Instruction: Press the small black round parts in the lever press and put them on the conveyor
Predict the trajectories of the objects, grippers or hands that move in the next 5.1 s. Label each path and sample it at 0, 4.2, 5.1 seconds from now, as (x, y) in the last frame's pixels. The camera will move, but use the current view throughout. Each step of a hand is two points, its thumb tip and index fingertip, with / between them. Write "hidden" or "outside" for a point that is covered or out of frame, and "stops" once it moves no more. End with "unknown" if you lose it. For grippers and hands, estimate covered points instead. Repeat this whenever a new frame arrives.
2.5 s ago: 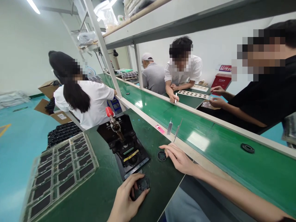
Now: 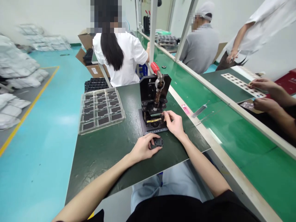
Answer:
small black round part: (157, 142) (151, 140) (159, 143)
left hand: (161, 148)/(160, 139) (157, 144)/(154, 136) (162, 148)/(161, 141)
right hand: (164, 112)/(161, 116) (234, 159)/(225, 154) (156, 119)/(154, 121)

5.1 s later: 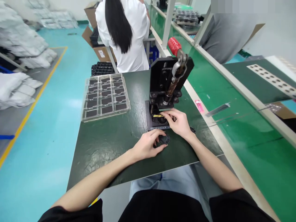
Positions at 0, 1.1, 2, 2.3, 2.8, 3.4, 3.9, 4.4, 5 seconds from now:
right hand: (163, 113)/(160, 115) (162, 114)/(162, 116) (169, 132)/(172, 137) (169, 133)/(171, 139) (183, 125)/(183, 126) (176, 132)/(173, 133) (173, 133)/(169, 133) (172, 135)/(168, 138) (192, 131)/(186, 131)

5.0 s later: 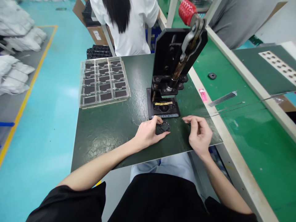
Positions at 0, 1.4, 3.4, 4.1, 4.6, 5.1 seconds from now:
small black round part: (163, 127) (168, 105) (163, 107) (190, 123) (234, 107) (272, 93)
left hand: (168, 133)/(160, 124) (156, 115)/(153, 116) (157, 117)/(153, 116) (155, 116)/(151, 115) (159, 125)/(160, 123) (159, 125)/(160, 123)
right hand: (193, 120)/(187, 120) (167, 111)/(167, 101) unknown

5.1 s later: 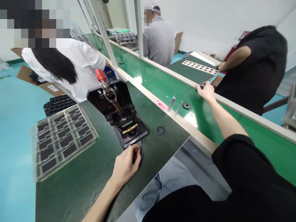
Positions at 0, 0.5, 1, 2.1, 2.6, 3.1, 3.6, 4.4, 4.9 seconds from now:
small black round part: (186, 105) (192, 113) (129, 158) (119, 169) (122, 167) (118, 170) (117, 172) (123, 170) (121, 168)
left hand: (138, 151)/(138, 149) (139, 152)/(140, 150) (144, 149)/(144, 143) (150, 153)/(145, 144) (151, 156)/(145, 146) (152, 156)/(145, 147) (152, 156)/(145, 147) (152, 157)/(143, 149) (152, 157)/(143, 148)
right hand: (195, 86)/(202, 86) (189, 109)/(191, 113) (145, 144)/(144, 151) (133, 128)/(131, 129) (149, 142)/(148, 144) (148, 143)/(147, 146) (148, 144)/(146, 147) (154, 138)/(153, 125) (147, 142)/(146, 142)

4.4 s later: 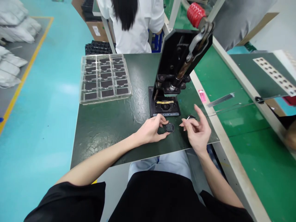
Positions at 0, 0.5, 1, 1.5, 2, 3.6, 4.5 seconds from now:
small black round part: (168, 128) (168, 127) (168, 127) (165, 127) (161, 126) (168, 106) (165, 103)
red-handled press lever: (196, 15) (196, 15) (196, 15) (196, 15) (196, 15) (196, 15) outside
left hand: (169, 134)/(165, 124) (169, 135)/(165, 123) (169, 133)/(165, 123) (168, 133)/(164, 123) (162, 128)/(160, 121) (156, 111)/(152, 110) (157, 113)/(152, 108)
right hand: (184, 120)/(187, 108) (174, 119)/(171, 119) (171, 122)/(165, 122) (170, 122)/(164, 121) (166, 120)/(160, 120) (164, 111)/(163, 101) (202, 7)/outside

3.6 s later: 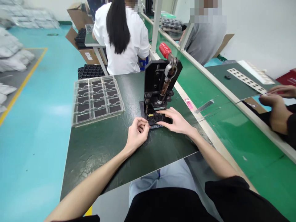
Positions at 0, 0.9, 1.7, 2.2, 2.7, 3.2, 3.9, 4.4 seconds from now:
small black round part: (160, 118) (157, 115) (157, 115) (159, 119) (165, 120) (246, 101) (240, 94) (240, 94)
red-handled press lever: (165, 50) (173, 28) (167, 25) (163, 47) stops
right hand: (157, 123)/(155, 113) (168, 48)/(172, 37) (158, 22)/(160, 50) (153, 114)/(161, 116) (157, 122)/(164, 120) (235, 101)/(239, 103) (233, 95)/(226, 89) (220, 102)/(214, 96)

